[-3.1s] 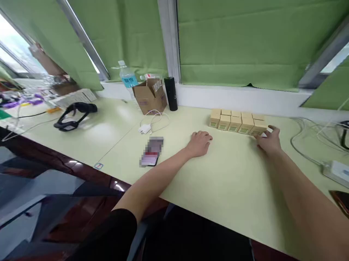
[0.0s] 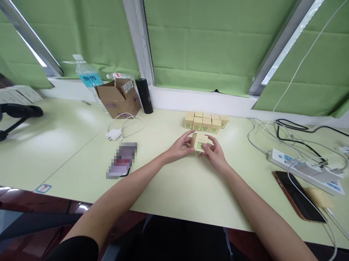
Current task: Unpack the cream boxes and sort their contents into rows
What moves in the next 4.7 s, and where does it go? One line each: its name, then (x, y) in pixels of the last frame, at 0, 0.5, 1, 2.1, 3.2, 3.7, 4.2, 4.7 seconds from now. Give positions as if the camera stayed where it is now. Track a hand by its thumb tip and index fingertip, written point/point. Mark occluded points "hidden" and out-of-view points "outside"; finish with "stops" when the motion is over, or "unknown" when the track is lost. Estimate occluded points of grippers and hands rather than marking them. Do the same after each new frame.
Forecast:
left hand: (197, 149)/(196, 131) (194, 145)/(196, 131) (195, 143)/(196, 137) (192, 148)/(194, 135) (192, 138)/(188, 126) (194, 146)/(189, 133) (191, 146)/(197, 140) (193, 148)/(197, 140)
right hand: (203, 143)/(204, 137) (204, 147)/(202, 138) (197, 150)/(204, 140) (197, 151)/(201, 140) (203, 145)/(206, 137) (195, 150)/(203, 140) (197, 152)/(194, 142) (206, 144)/(201, 141)

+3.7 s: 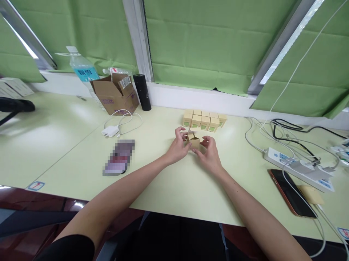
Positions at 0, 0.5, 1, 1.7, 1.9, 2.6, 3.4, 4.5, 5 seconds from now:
cream carton with green label: (194, 143) (193, 142) (195, 144) (193, 143) (194, 142) (189, 136) (193, 135) (201, 131) (194, 132)
green plastic holder: hidden hidden (195, 140) (194, 140) (203, 133) (206, 140) (210, 138) hidden hidden
left hand: (192, 144)/(187, 131) (189, 144)/(195, 138) (191, 147)/(195, 138) (191, 147)/(189, 138) (191, 147)/(189, 137) (188, 135)/(181, 127) (188, 130)/(186, 132) (196, 145)/(192, 127) (193, 142)/(187, 127)
right hand: (193, 149)/(201, 139) (195, 150)/(192, 141) (204, 142)/(199, 139) (199, 138)/(195, 141) (208, 128)/(207, 131) (210, 135)/(209, 134) (199, 135)/(193, 135) (194, 135)/(200, 132) (196, 135)/(198, 131)

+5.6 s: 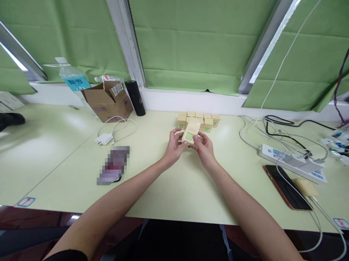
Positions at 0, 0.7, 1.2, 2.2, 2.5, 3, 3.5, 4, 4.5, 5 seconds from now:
cream carton with green label: (190, 133) (191, 133) (193, 132) (191, 135) (192, 136) (192, 137) (176, 131) (158, 136) stops
left hand: (189, 141)/(182, 131) (189, 142)/(183, 132) (189, 151)/(184, 132) (192, 145)/(183, 132) (189, 143)/(182, 131) (188, 140)/(186, 140) (172, 130)/(170, 133) (152, 135)/(147, 128) (152, 136)/(155, 131) (153, 135)/(158, 131)
right hand: (195, 134)/(195, 132) (195, 134)/(193, 132) (197, 132)/(193, 134) (195, 133)/(191, 134) (194, 135)/(192, 134) (192, 138)/(194, 137) (195, 136)/(198, 133) (215, 132)/(214, 129) (213, 137)/(213, 135) (206, 139)/(205, 137)

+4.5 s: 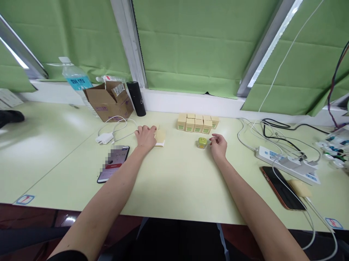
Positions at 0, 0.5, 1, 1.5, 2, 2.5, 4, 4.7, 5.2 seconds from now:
green plastic holder: (202, 141) (202, 142) (199, 144) (195, 145) (214, 136) (227, 135) (185, 147) stops
clear plastic cover: (202, 146) (201, 145) (198, 147) (192, 147) (195, 147) (212, 143) stops
small pale pink bottle: hidden hidden hidden hidden (211, 137) (223, 136) (189, 147) (188, 149) (190, 147)
left hand: (153, 136)/(155, 132) (153, 135)/(158, 131) (187, 147)/(189, 140) (196, 152)/(195, 146) (197, 151)/(196, 145) (213, 148)/(210, 142) (187, 153)/(190, 142) (184, 149)/(191, 147) (189, 152)/(190, 142)
right hand: (212, 139)/(212, 136) (205, 141)/(204, 139) (202, 141)/(199, 142) (197, 142)/(195, 144) (220, 131)/(219, 136) (233, 131)/(232, 137) (191, 150)/(188, 144) (188, 151)/(184, 146) (190, 150)/(188, 145)

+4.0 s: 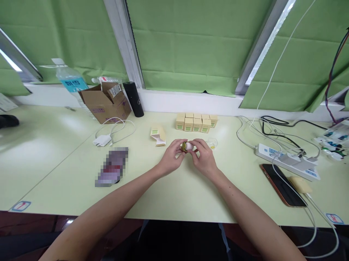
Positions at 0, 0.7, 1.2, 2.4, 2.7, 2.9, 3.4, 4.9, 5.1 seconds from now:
small pale pink bottle: (189, 146) (187, 149) (189, 147) (201, 143) (201, 143) (201, 143) hidden hidden hidden
left hand: (186, 153)/(189, 142) (184, 149)/(190, 146) (188, 152)/(189, 142) (182, 148)/(183, 138) (181, 148)/(183, 137) (181, 147)/(182, 136) (183, 152)/(189, 144) (184, 148)/(184, 150) (184, 149)/(183, 151)
right hand: (190, 149)/(187, 144) (187, 151)/(184, 146) (189, 150)/(187, 145) (203, 146)/(200, 140) (203, 146)/(203, 136) (204, 142)/(203, 139) (184, 152)/(189, 143) stops

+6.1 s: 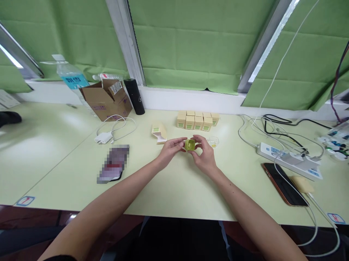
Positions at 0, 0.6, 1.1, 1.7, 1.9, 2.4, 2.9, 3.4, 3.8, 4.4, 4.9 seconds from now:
green plastic holder: (189, 145) (188, 146) (188, 144) (178, 138) (180, 140) (178, 138) (177, 136) stops
left hand: (186, 144)/(190, 140) (190, 153)/(188, 142) (191, 150)/(187, 140) (182, 144)/(177, 135) (180, 145)/(178, 137) (177, 141)/(178, 135) (176, 141)/(176, 135) (161, 161)/(178, 157) (160, 149)/(164, 155) (175, 144)/(175, 143) (173, 145)/(177, 143)
right hand: (189, 150)/(191, 137) (192, 148)/(189, 149) (195, 145)/(193, 147) (201, 142)/(197, 146) (201, 144)/(197, 147) (199, 149)/(195, 152) (199, 149)/(195, 151) (199, 149)/(194, 151) (199, 149)/(194, 151) (218, 131)/(217, 127) (218, 124)/(220, 113)

